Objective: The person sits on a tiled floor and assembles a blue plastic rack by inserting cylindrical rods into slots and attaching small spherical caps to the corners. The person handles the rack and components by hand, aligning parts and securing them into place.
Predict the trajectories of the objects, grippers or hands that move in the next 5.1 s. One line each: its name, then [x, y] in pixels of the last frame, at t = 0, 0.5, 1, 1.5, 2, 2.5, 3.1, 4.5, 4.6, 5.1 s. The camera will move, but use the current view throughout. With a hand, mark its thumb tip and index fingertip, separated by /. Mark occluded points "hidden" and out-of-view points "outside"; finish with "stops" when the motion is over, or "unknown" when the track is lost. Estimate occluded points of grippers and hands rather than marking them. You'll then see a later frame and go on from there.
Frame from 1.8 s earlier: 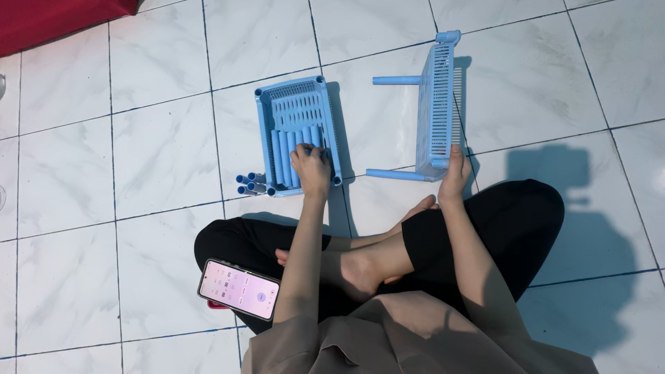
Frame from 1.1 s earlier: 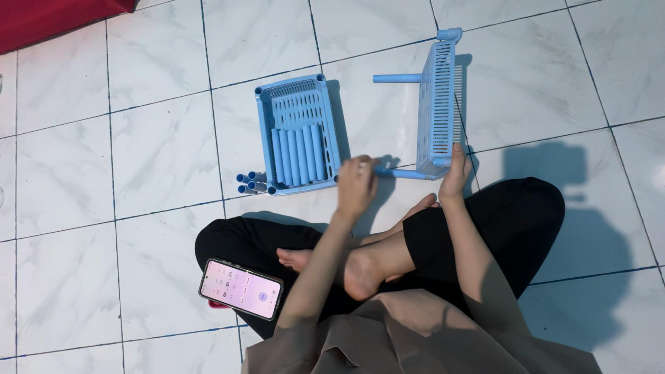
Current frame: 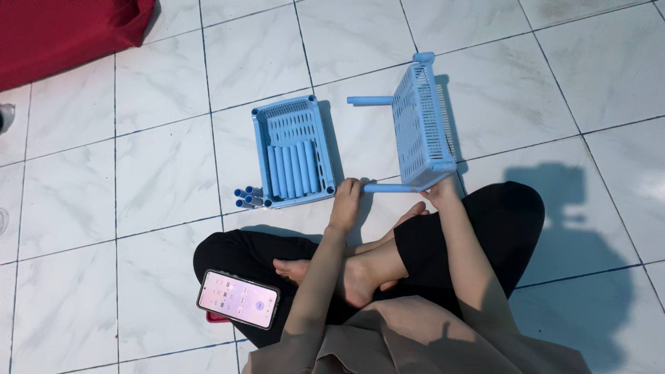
blue slotted plastic tray: [422, 125] [426, 126] [411, 112] [429, 115] [439, 118] stops
blue plastic rod: [391, 188] [388, 189] [390, 172] [402, 162] [393, 154] [391, 159] [392, 158] [394, 160] [392, 156] [390, 155]
blue plastic rod: [370, 101] [366, 105] [369, 125] [382, 147] [395, 168] [407, 189] [395, 188] hidden hidden [393, 186]
left hand: [360, 195]/[364, 183] [362, 192]/[362, 182] [364, 179]/[361, 169] [375, 168]/[371, 158] [408, 174]/[419, 147] [411, 158]/[409, 155] [419, 168]/[406, 154] [419, 159]/[421, 151] [420, 159]/[417, 150] [419, 174]/[411, 168]
right hand: [438, 160]/[426, 161] [438, 158]/[422, 162] [437, 166]/[431, 157] [428, 170]/[443, 155] [436, 170]/[447, 158] [425, 171]/[429, 162] stops

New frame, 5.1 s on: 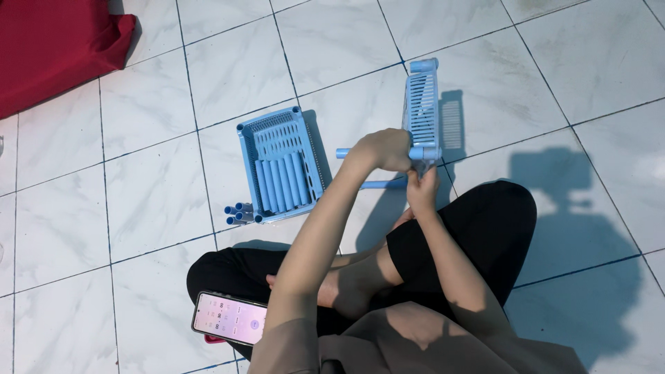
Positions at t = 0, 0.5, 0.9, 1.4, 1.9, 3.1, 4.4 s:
blue slotted plastic tray: [423, 110] [431, 112] [425, 112] [423, 111] [426, 107] [436, 107] [430, 104]
blue plastic rod: [373, 154] [384, 153] [377, 155] [373, 159] [378, 155] [322, 164] [309, 172]
blue plastic rod: [382, 184] [377, 181] [379, 181] [383, 180] [379, 180] [391, 174] [387, 173]
left hand: [403, 171]/[396, 165] [409, 160]/[410, 145] [406, 164]/[399, 156] [401, 176]/[391, 170] [408, 157]/[409, 147] [335, 168]/[327, 160] [331, 179]/[327, 161]
right hand: [412, 169]/[418, 160] [412, 168]/[423, 155] [410, 164]/[419, 158] [411, 167]/[415, 159] [413, 164]/[420, 153] [416, 156]/[433, 143] [413, 156]/[433, 140]

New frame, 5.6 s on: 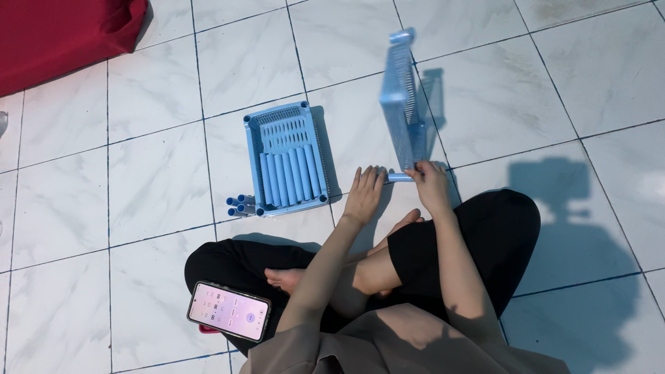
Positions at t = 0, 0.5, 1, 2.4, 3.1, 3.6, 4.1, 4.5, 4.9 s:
blue slotted plastic tray: [402, 102] [413, 111] [402, 114] [431, 117] [423, 110] [412, 109] [412, 109] [409, 109] [397, 105]
blue plastic rod: [391, 178] [387, 171] [377, 172] [367, 180] [293, 160] [303, 163] stops
left hand: [374, 191]/[382, 169] [383, 182]/[392, 162] [389, 177]/[378, 171] [383, 186]/[372, 188] [306, 162]/[295, 151] [310, 167]/[293, 154] [314, 173]/[302, 161] [313, 180]/[299, 164] [325, 184]/[315, 169]
right hand: [406, 170]/[416, 169] [431, 152]/[425, 151] [396, 173]/[409, 160] [432, 160]/[442, 150] [424, 156]/[430, 150] [412, 161]/[418, 155] [412, 161]/[417, 156] [410, 161]/[415, 156] [406, 162]/[409, 152]

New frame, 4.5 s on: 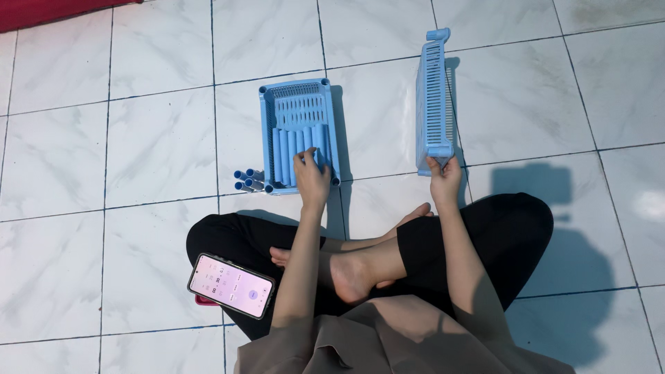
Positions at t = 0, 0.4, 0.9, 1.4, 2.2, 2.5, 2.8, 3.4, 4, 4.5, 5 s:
blue slotted plastic tray: [434, 102] [424, 96] [413, 119] [408, 126] [408, 129] [405, 129] [407, 129] [399, 131] stops
small blue round cap: hidden hidden [393, 165] [383, 176] [383, 180] [382, 182] [382, 183] [386, 189] [385, 193] [385, 194] [379, 187]
left hand: [325, 166]/[312, 148] [339, 173]/[331, 156] [379, 193]/[367, 165] [381, 191]/[367, 175] [381, 192]/[377, 181] [380, 191]/[375, 185] [380, 192]/[374, 190] [381, 199]/[377, 193] stops
right hand: [428, 157]/[433, 152] [425, 158]/[430, 147] [410, 171]/[404, 164] [399, 180]/[396, 175] [380, 186]/[388, 177] [380, 189]/[388, 181] [379, 190]/[387, 182] [381, 194]/[391, 184] [380, 198]/[390, 187] [378, 199]/[388, 187] [378, 194]/[380, 182]

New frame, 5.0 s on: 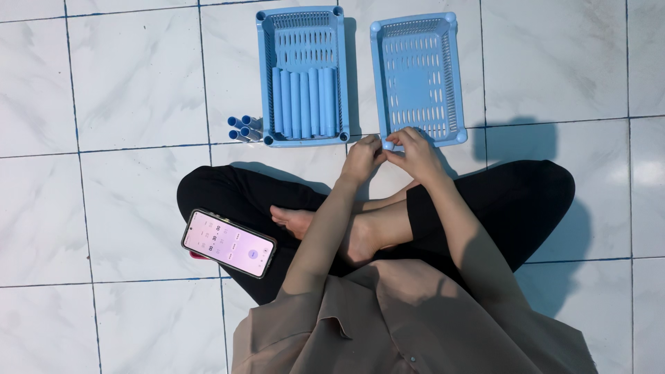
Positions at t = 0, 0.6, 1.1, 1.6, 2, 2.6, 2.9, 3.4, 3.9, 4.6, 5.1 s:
blue slotted plastic tray: [418, 81] [416, 82] [425, 83] [435, 87] [441, 83] [441, 82] [439, 86] [432, 81] [429, 81] [429, 80] [424, 78]
small blue round cap: [388, 144] [395, 135] [359, 105] [280, 74] [252, 103] [255, 110] stops
small blue round cap: [461, 136] [461, 136] [461, 136] [461, 136] [461, 136] [461, 136] [461, 136] [461, 136] [466, 139] [473, 135] [478, 132]
left hand: [386, 156]/[381, 149] [386, 155]/[380, 149] [390, 155]/[382, 148] [395, 158]/[393, 146] [399, 152]/[396, 139] [399, 155]/[395, 145] [399, 156]/[395, 148] [393, 149]/[388, 143] [392, 149]/[386, 144] stops
right hand: [386, 152]/[390, 139] [395, 142]/[398, 127] [363, 113]/[366, 96] [284, 84]/[283, 71] [260, 103]/[245, 102] [259, 111]/[246, 106] [274, 100]/[263, 92] [493, 109]/[489, 104] [461, 148]/[476, 130] [446, 138]/[466, 136] [469, 135]/[470, 129]

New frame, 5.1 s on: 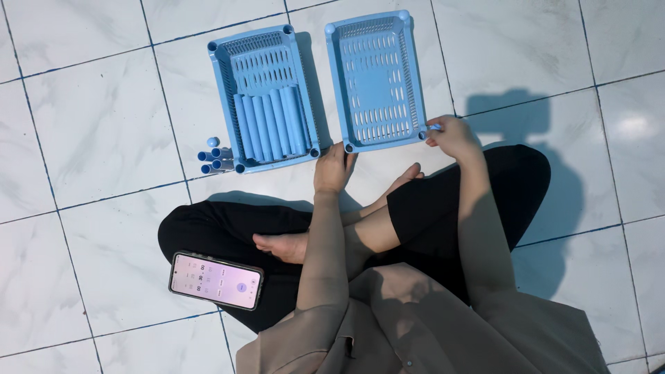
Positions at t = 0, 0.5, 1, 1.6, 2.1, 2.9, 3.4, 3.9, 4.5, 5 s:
blue slotted plastic tray: [375, 81] [373, 79] [380, 82] [412, 72] [416, 67] [433, 65] [418, 73] [411, 83] [406, 78] [412, 80]
small blue round cap: [433, 128] [430, 113] [380, 116] [252, 125] [244, 128] [247, 127] [243, 141] stops
left hand: [353, 151]/[345, 149] [354, 151]/[345, 149] [360, 153]/[354, 147] [386, 151]/[388, 144] [392, 150]/[388, 142] [401, 156]/[399, 152] [394, 159]/[388, 152] [392, 163]/[383, 157] [378, 162]/[370, 153] [375, 161]/[369, 157]
right hand: [427, 131]/[428, 124] [437, 110]/[435, 99] [379, 126]/[381, 112] [269, 135]/[254, 113] [257, 127]/[246, 124] [264, 128]/[255, 123] [320, 85]/[320, 85] [411, 122]/[416, 107] [404, 150]/[402, 128] [440, 108]/[444, 91]

